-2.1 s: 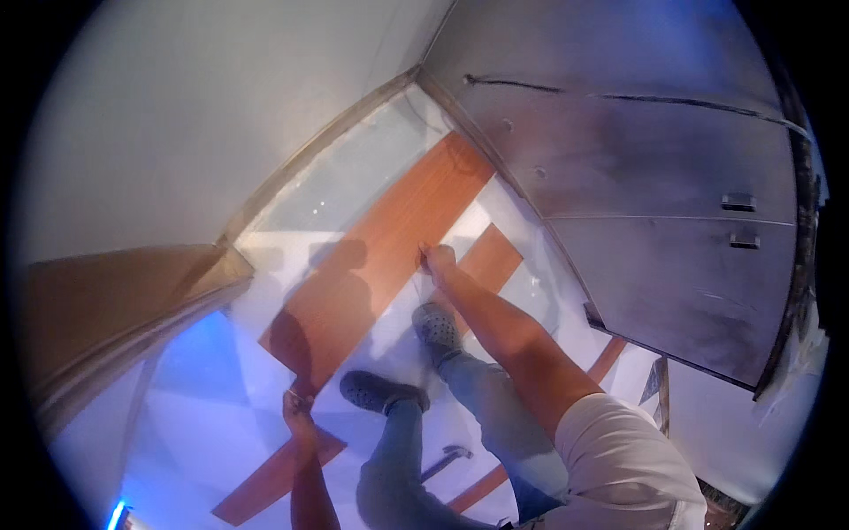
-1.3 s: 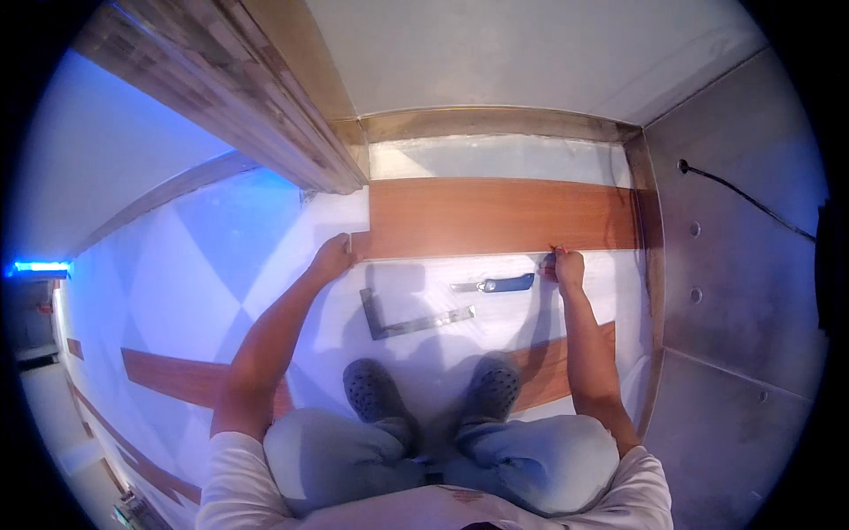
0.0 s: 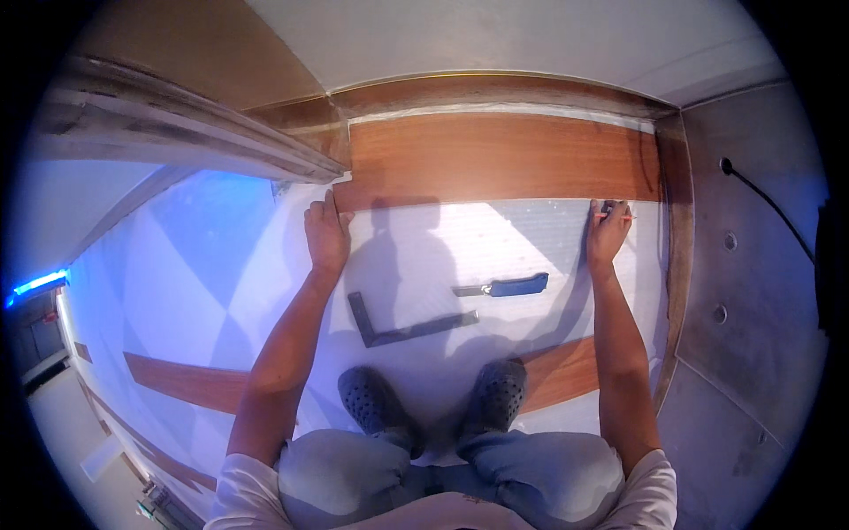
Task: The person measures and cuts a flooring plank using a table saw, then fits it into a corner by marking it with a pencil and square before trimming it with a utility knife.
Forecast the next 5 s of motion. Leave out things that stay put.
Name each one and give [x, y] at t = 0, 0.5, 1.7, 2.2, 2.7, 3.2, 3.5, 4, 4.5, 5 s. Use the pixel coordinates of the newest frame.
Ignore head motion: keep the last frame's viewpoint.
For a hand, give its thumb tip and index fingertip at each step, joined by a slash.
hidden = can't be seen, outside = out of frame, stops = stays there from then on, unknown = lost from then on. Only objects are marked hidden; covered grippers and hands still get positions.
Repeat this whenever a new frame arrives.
red pencil: [612, 216] [610, 199] hidden [598, 194] [595, 191] [591, 191] [597, 193] [594, 197] [589, 222] [559, 302]
left hand: [349, 216]/[330, 192] [348, 211]/[330, 191] [339, 212]/[328, 192] [352, 208]/[336, 186] [362, 207]/[334, 186] [360, 203]/[334, 186] [358, 203]/[333, 186] [361, 200]/[334, 184] [354, 212]/[338, 195] [373, 220]/[373, 198]
right hand: [595, 202]/[612, 201] [593, 193]/[615, 187] [594, 194]/[614, 178] [598, 192]/[616, 175] [588, 183]/[614, 171] [583, 184]/[613, 172] [585, 182]/[611, 172] [584, 183]/[604, 173] [579, 221]/[590, 205] [515, 299]/[513, 270]

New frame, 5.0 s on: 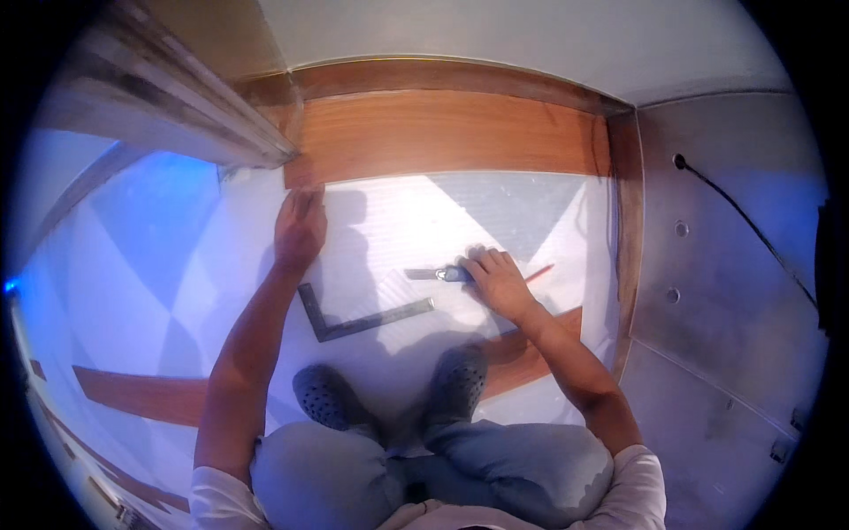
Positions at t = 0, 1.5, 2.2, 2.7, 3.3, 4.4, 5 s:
blue utility knife: [454, 274] [551, 124] [369, 106] [574, 139] [346, 108] [592, 147] [531, 120]
left hand: [321, 210]/[322, 186] [308, 223]/[317, 190] [312, 222]/[321, 190] [316, 216]/[324, 188] [314, 217]/[324, 191] [293, 221]/[308, 191] [295, 222]/[309, 193]
right hand: [468, 289]/[466, 259] [555, 137]/[566, 135] [373, 120]/[389, 110] [568, 148]/[582, 153] [355, 125]/[371, 115] [600, 141]/[587, 138] [532, 118]/[515, 119]

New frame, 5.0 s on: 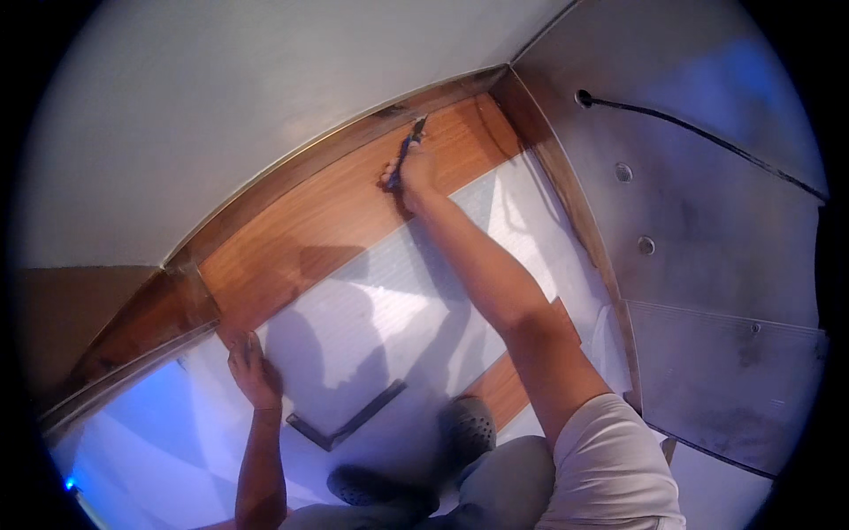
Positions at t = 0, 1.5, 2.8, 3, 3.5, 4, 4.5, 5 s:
blue utility knife: [406, 151] [252, 286] [457, 316] [468, 312] [468, 312] [468, 312] [484, 293] [567, 381]
left hand: [257, 361]/[253, 333] [267, 354]/[260, 328] [260, 350]/[251, 325] [265, 342]/[254, 316] [248, 355]/[238, 328] [252, 356]/[242, 327] [253, 357]/[239, 329] [344, 437]/[332, 420]
right hand: [412, 141]/[396, 153] [276, 283]/[283, 265] [476, 298]/[476, 279] [452, 241]/[452, 213] [396, 196]/[419, 157] [410, 212]/[425, 177] [479, 294]/[485, 285] [569, 366]/[576, 367]

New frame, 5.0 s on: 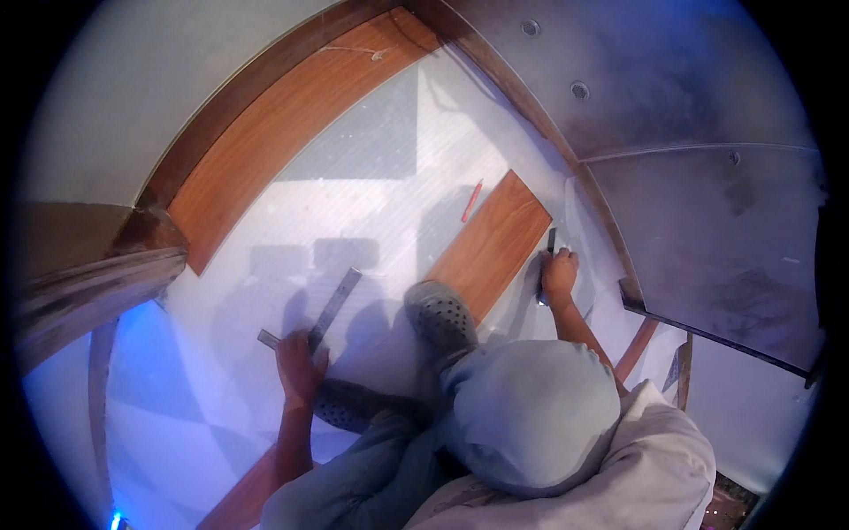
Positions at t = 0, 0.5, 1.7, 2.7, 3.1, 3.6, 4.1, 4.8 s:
short wood-grain plank: [487, 252] [487, 252] [457, 184] [418, 114] stops
metal L-shaped square: [322, 323] [308, 344] hidden [305, 334] stops
red pencil: [471, 201] [474, 191] [492, 217] [461, 130] stops
left hand: [323, 352]/[308, 334] [302, 366]/[296, 362] [391, 177]/[382, 178] [336, 184]/[325, 143] [333, 180]/[325, 141] stops
right hand: [549, 250]/[558, 253] [465, 202]/[470, 200] [465, 209]/[466, 211] [431, 137]/[436, 143] [434, 136]/[443, 144] [436, 133]/[445, 138] stops

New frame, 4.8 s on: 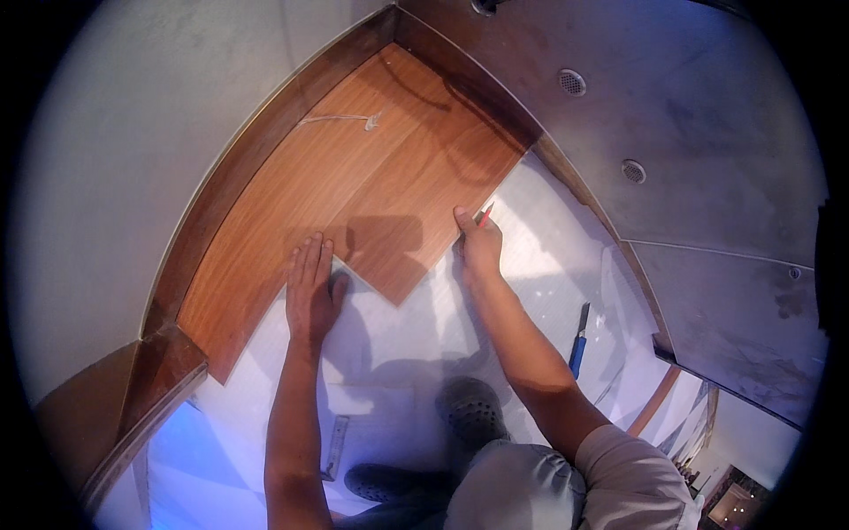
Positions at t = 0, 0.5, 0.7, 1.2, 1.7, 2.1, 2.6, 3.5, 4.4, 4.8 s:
red pencil: [486, 215] [468, 224] [474, 225] [458, 226] [447, 295] [436, 354] stops
left hand: [340, 278]/[327, 241] [333, 274]/[319, 239] [333, 274]/[319, 240] [331, 274]/[320, 241] [311, 267]/[297, 242] [308, 274]/[295, 243] [298, 266]/[285, 237] [295, 273]/[284, 239] [294, 272]/[279, 239] [291, 266]/[276, 235]
right hand: [460, 206]/[461, 215] [453, 219]/[456, 248] [455, 218]/[459, 251] [447, 226]/[462, 240] [372, 315]/[358, 290] [373, 250]/[345, 211] [363, 276]/[327, 242] [353, 267]/[330, 236] [438, 206]/[448, 174] [450, 247]/[463, 215]

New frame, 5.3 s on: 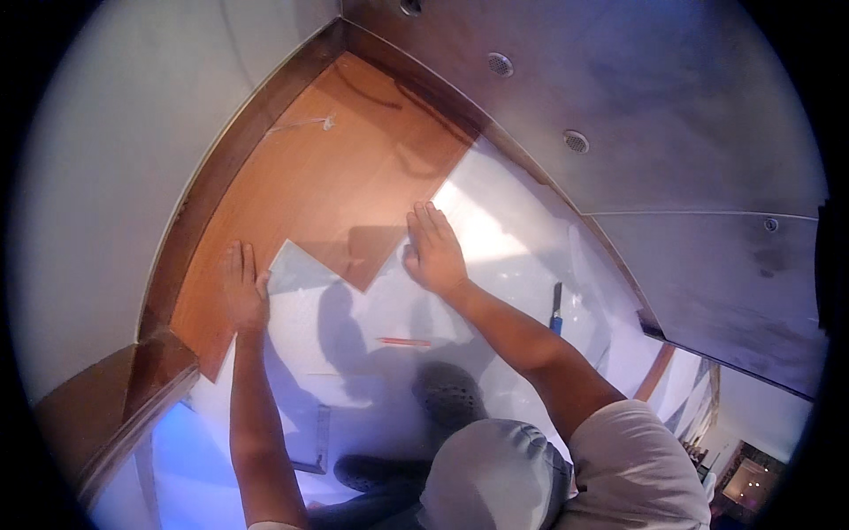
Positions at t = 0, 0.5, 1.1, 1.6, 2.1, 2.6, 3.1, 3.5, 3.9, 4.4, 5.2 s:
metal L-shaped square: [322, 443] [322, 443] [322, 443] [322, 443] [328, 437] [321, 443] [321, 476] [343, 478] [342, 485] stops
red pencil: [403, 342] [403, 342] [403, 342] [403, 342] [400, 350] [373, 375] [541, 288] [464, 338] [477, 346] stops
left hand: [265, 273]/[248, 247] [318, 216]/[293, 188] [373, 221]/[351, 188] [307, 418]/[297, 404] [342, 430]/[331, 423] [333, 431]/[323, 423] [331, 468]/[329, 466] [341, 468]/[341, 471] [320, 435]/[274, 439] [314, 437]/[269, 436] [238, 311]/[220, 281]
right hand: [412, 247]/[414, 215] [415, 243]/[414, 215] [414, 243]/[413, 214] [419, 232]/[417, 204] [418, 339]/[404, 325] [379, 364]/[367, 350] [536, 282]/[541, 272] [474, 329]/[468, 318] [351, 209]/[311, 196] [320, 240]/[283, 227] [291, 307]/[252, 287]

